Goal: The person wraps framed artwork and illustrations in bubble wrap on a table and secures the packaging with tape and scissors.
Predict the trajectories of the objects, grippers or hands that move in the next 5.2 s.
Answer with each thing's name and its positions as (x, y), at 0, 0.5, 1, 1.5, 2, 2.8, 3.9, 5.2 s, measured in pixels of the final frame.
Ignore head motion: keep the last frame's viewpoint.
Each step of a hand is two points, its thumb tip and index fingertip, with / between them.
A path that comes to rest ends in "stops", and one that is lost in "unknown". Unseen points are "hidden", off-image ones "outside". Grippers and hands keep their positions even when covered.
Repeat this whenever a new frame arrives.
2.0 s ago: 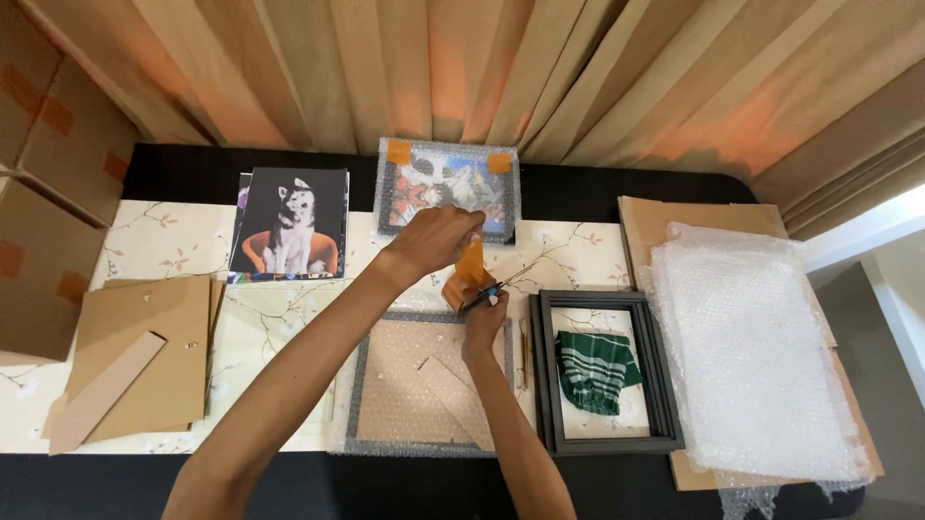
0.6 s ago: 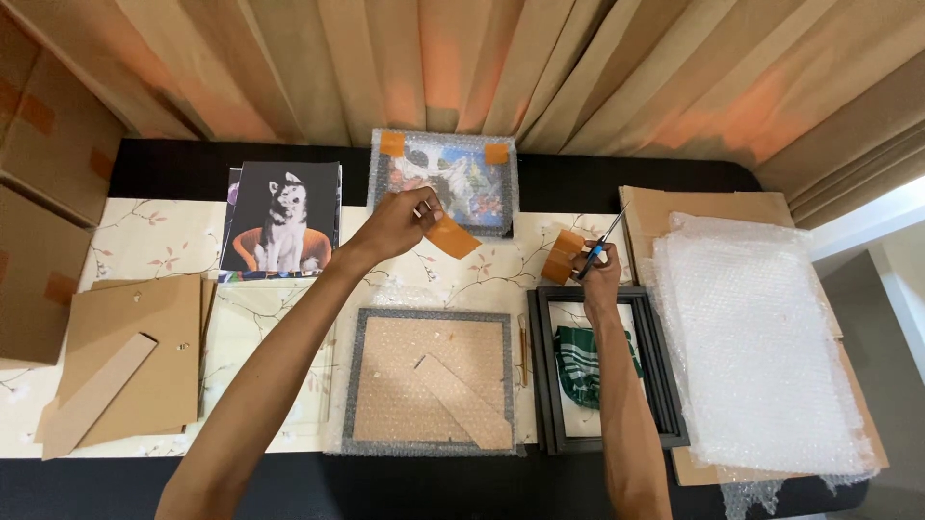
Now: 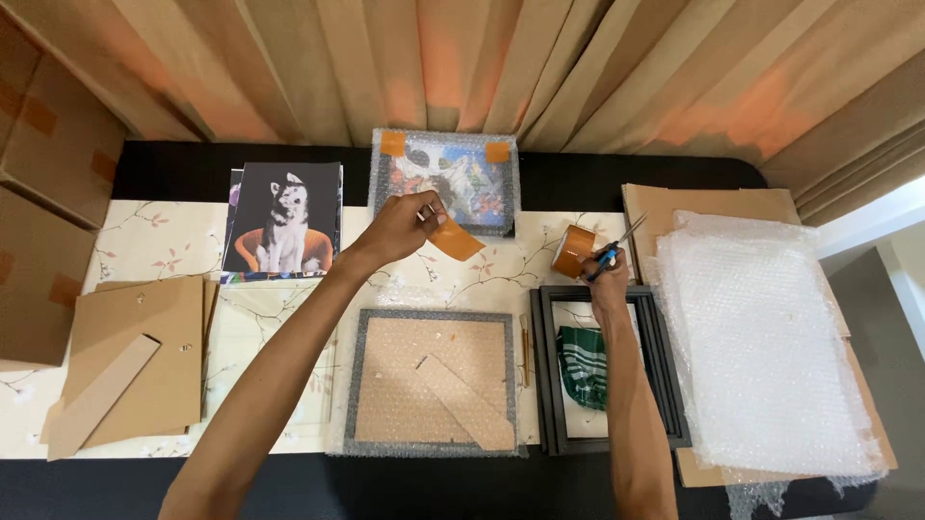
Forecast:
blue-handled scissors: (611, 251) (583, 253) (558, 262) (512, 321) (504, 336) (501, 341) (495, 350) (581, 320)
roll of brown packing tape: (575, 251) (593, 240) (591, 252) stops
piece of orange-brown tape: (455, 240) (461, 240) (445, 246) (447, 325) (451, 358) (448, 351) (448, 359) (419, 326)
left hand: (440, 218)/(441, 218) (444, 219)/(445, 219) (436, 229)/(439, 230) (454, 302)/(452, 302) (462, 326)/(460, 329) (462, 325)/(459, 329) (456, 315)/(453, 316) (410, 305)/(414, 302)
right hand: (576, 257)/(598, 255) (580, 261)/(595, 245) (558, 285)/(568, 265) (530, 360)/(529, 317) (516, 380)/(520, 339) (506, 375)/(508, 340) (495, 407)/(509, 334) (582, 340)/(588, 337)

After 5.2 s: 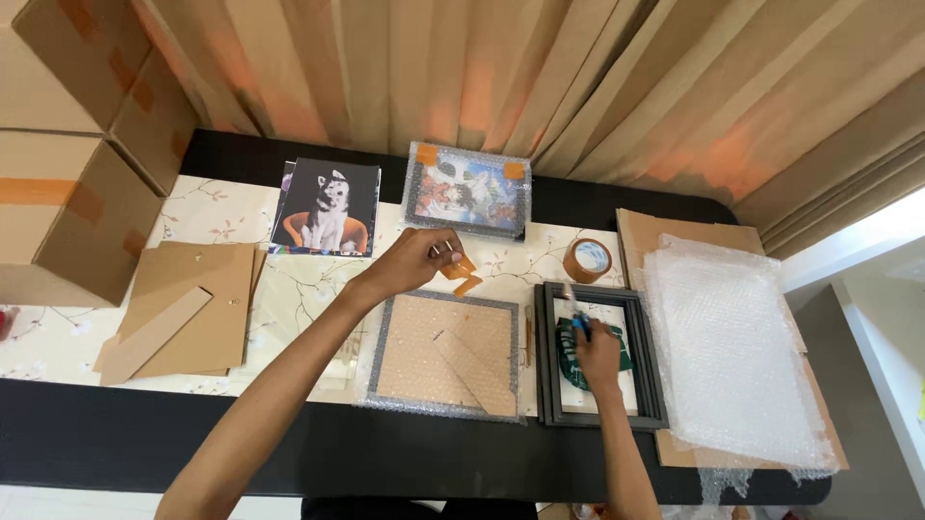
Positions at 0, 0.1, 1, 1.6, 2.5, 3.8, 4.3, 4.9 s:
blue-handled scissors: (578, 316) (584, 322) (583, 336) stops
piece of orange-brown tape: (461, 273) (464, 274) (479, 307) (470, 318) (488, 321) (489, 220) (466, 231) (467, 247)
piece of orange-brown tape: hidden hidden hidden hidden (413, 246) (409, 219) (399, 238) (408, 248)
left hand: (456, 255)/(459, 254) (459, 255)/(461, 254) (473, 280)/(475, 281) (469, 300)/(466, 303) (417, 253)/(421, 258) (403, 263)/(410, 219) (397, 279)/(399, 233) (407, 276)/(407, 242)
right hand: (579, 330)/(584, 329) (588, 337)/(596, 334) (485, 306)/(480, 306) (480, 324)/(484, 331) (485, 332)/(484, 338) (469, 269)/(485, 223) (464, 286)/(466, 239) (464, 291)/(461, 249)

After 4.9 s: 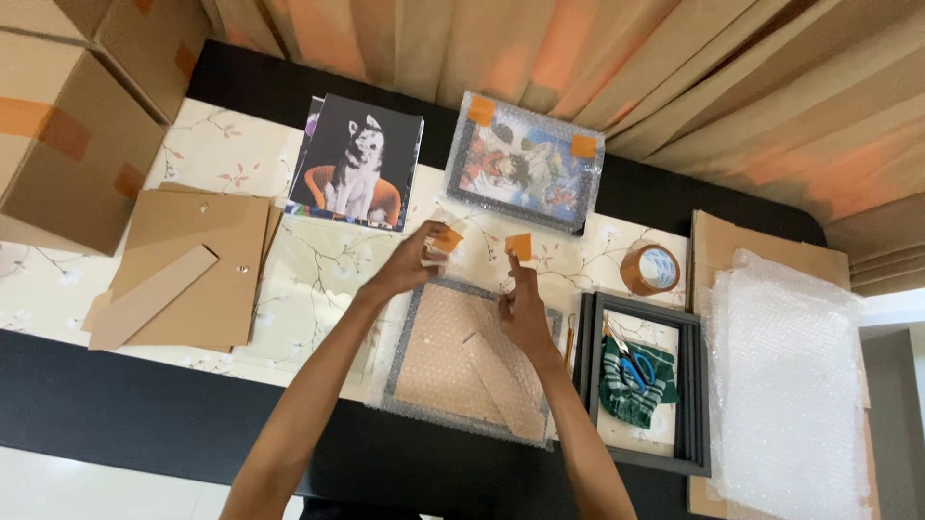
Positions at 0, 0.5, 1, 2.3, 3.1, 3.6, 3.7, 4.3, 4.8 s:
piece of orange-brown tape: (519, 247) (476, 239) (478, 250) (474, 258) (478, 261) (474, 265) (475, 267) (505, 290) (507, 303)
piece of orange-brown tape: (448, 240) (441, 260) (430, 277) hidden (433, 288) hidden hidden hidden (432, 297)
left hand: (443, 273)/(447, 232) (435, 285)/(442, 252) (424, 281)/(428, 269) (431, 282)/(415, 258) (420, 298)/(426, 286) (438, 318)/(447, 297) (439, 317)/(445, 293) (496, 303)/(496, 296) (495, 317)/(493, 315)
right hand: (506, 298)/(511, 250) (466, 296)/(473, 244) (472, 300)/(473, 252) (470, 303)/(465, 261) (475, 306)/(468, 263) (471, 311)/(464, 268) (473, 313)/(465, 269) (530, 317)/(529, 286) (549, 327)/(551, 293)

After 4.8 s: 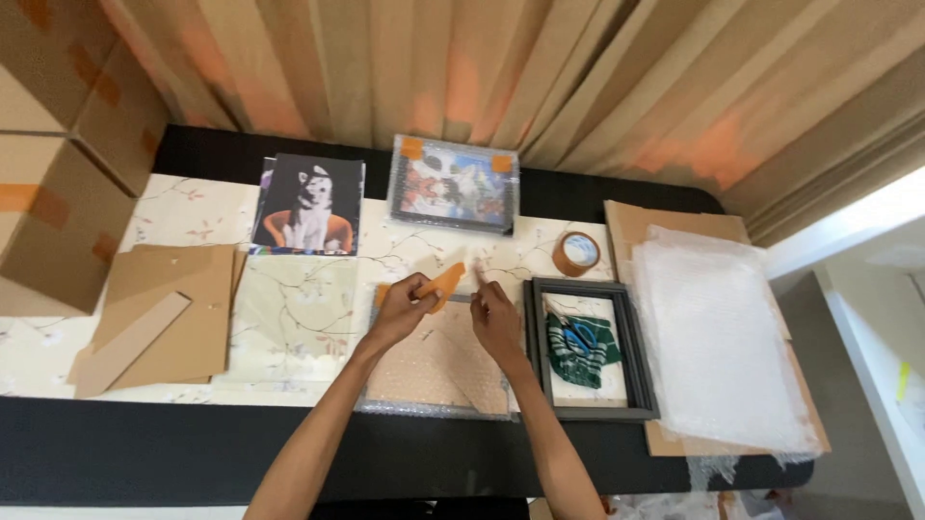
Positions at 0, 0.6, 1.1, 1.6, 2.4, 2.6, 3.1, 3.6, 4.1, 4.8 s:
blue-handled scissors: (572, 331) (571, 333) (585, 318) (486, 371) (473, 357) (474, 356) (473, 356) (475, 357) (476, 369) (477, 371)
piece of orange-brown tape: (442, 285) (452, 301) (455, 296) (452, 301) (450, 311) (457, 308) (456, 311) (446, 317) (451, 330) (454, 330)
left hand: (434, 297)/(433, 296) (448, 305)/(443, 307) (452, 306)/(446, 303) (450, 317)/(446, 306) (451, 317)/(448, 315) (450, 318)/(448, 315) (448, 317)/(446, 315) (450, 318)/(446, 317) (457, 330)/(456, 329) (462, 333)/(461, 330)
right hand: (481, 299)/(476, 269) (581, 339)/(583, 329) (584, 335)/(588, 319) (483, 382)/(481, 361) (472, 366)/(470, 351) (474, 366)/(472, 351) (467, 368)/(471, 351) (469, 369)/(472, 352) (480, 379)/(464, 363) (480, 385)/(464, 339)

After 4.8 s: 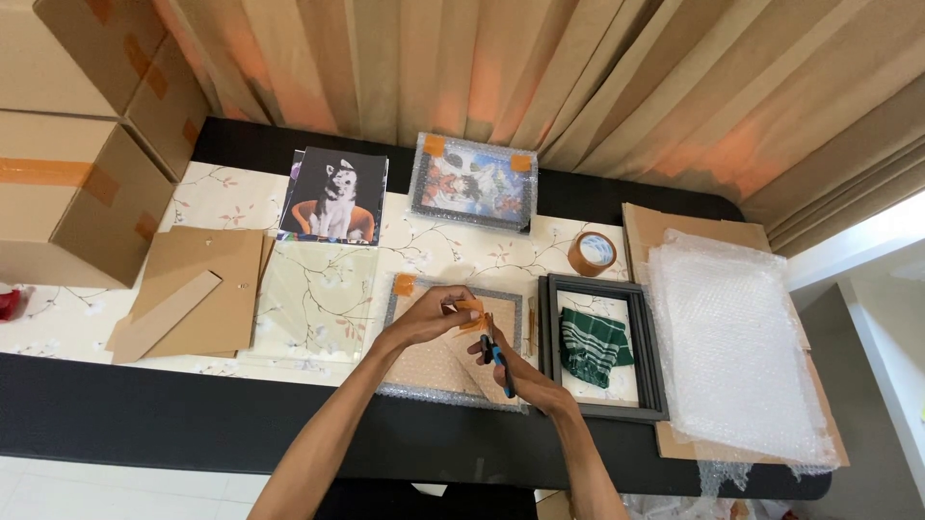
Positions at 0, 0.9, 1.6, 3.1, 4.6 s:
blue-handled scissors: (493, 350) (546, 332) (610, 341) stops
piece of orange-brown tape: (471, 313) (451, 298) (474, 313) (480, 299) (474, 270)
left hand: (479, 316)/(478, 314) (456, 298)/(454, 295) (474, 315)/(472, 311) (466, 306)/(462, 294) (490, 314)/(476, 264)
right hand: (496, 361)/(480, 323) (548, 350)/(547, 323) (555, 329)/(548, 311) (485, 312)/(523, 287) (498, 329)/(513, 311)

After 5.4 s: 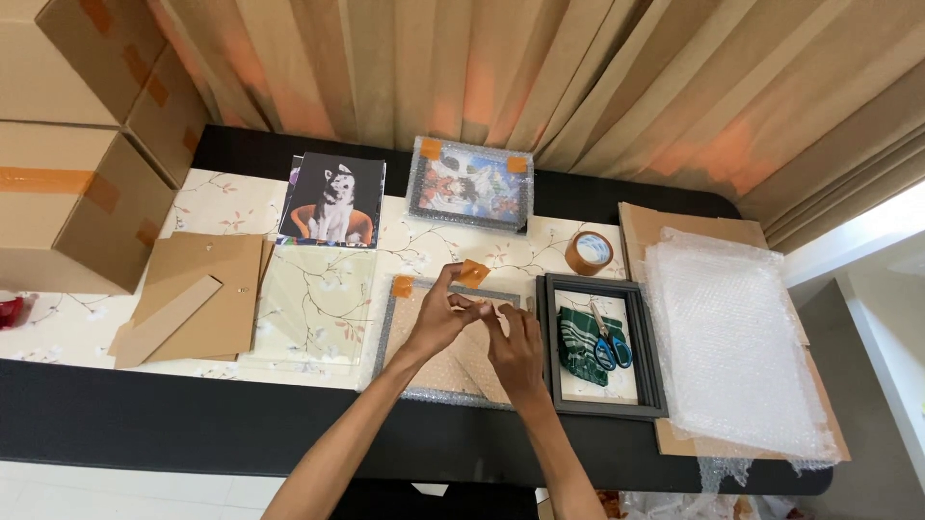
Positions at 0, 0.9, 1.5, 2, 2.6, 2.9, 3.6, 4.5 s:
piece of orange-brown tape: (471, 273) (484, 286) (562, 270) (547, 263) (542, 262) (536, 263) (508, 279) (502, 291)
left hand: (487, 308)/(471, 270) (492, 321)/(494, 280) (455, 289)/(471, 284) (485, 290)/(493, 282) (480, 297)/(494, 297) (480, 302)/(491, 300) (475, 310)/(482, 311) (473, 309)/(489, 302)
right hand: (489, 317)/(484, 309) (494, 283)/(492, 279) (569, 265)/(565, 274) (549, 275)/(551, 263) (543, 278)/(548, 247) (542, 276)/(536, 267) (513, 276)/(509, 273) (511, 295)/(505, 295)

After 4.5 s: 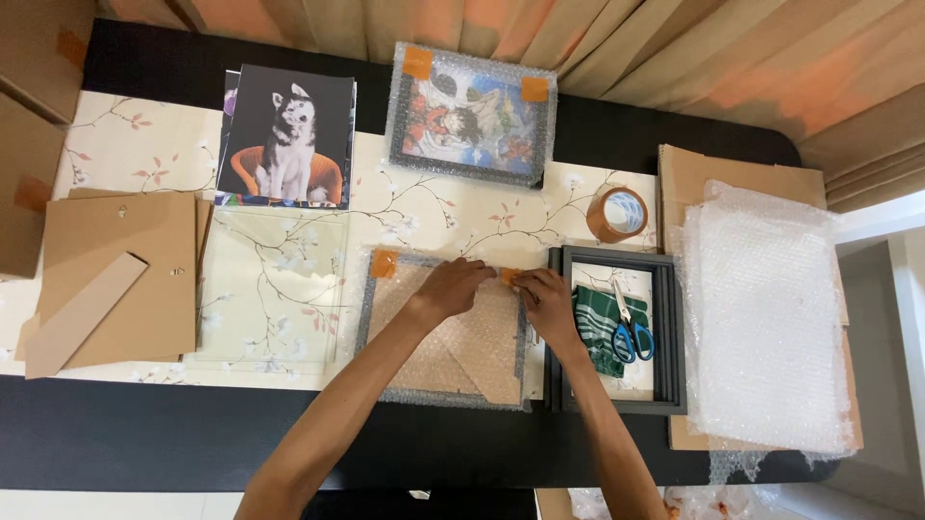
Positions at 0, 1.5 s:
right hand: (520, 282)/(512, 282) (494, 317)/(490, 301)

